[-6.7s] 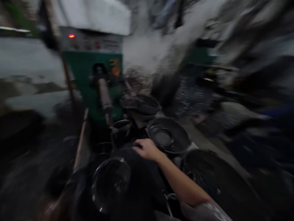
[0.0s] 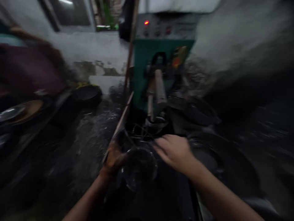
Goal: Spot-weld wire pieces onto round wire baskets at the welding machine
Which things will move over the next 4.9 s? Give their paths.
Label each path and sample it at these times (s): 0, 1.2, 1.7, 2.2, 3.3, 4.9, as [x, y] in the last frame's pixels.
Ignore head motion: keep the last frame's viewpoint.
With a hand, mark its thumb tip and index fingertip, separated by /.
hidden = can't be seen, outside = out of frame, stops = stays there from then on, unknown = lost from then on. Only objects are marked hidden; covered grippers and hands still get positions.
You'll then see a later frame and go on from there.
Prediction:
round wire basket: [141, 138] hidden hidden [132, 152] hidden [116, 149]

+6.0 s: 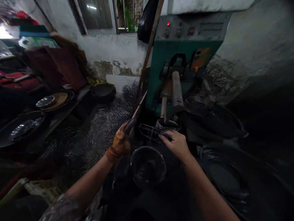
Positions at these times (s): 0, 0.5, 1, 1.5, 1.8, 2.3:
round wire basket: [153, 133] [158, 132] [159, 133] [161, 130] [164, 129] [165, 128]
left hand: [141, 143]/[136, 121] [151, 138]/[151, 131] [149, 135]/[149, 132] [154, 131]/[153, 130] [157, 130]/[157, 125] unknown
right hand: [160, 134]/[159, 136] [166, 134]/[165, 138] [166, 133]/[166, 136] [168, 130]/[168, 134] [169, 128]/[170, 133] [170, 128]/[171, 131]

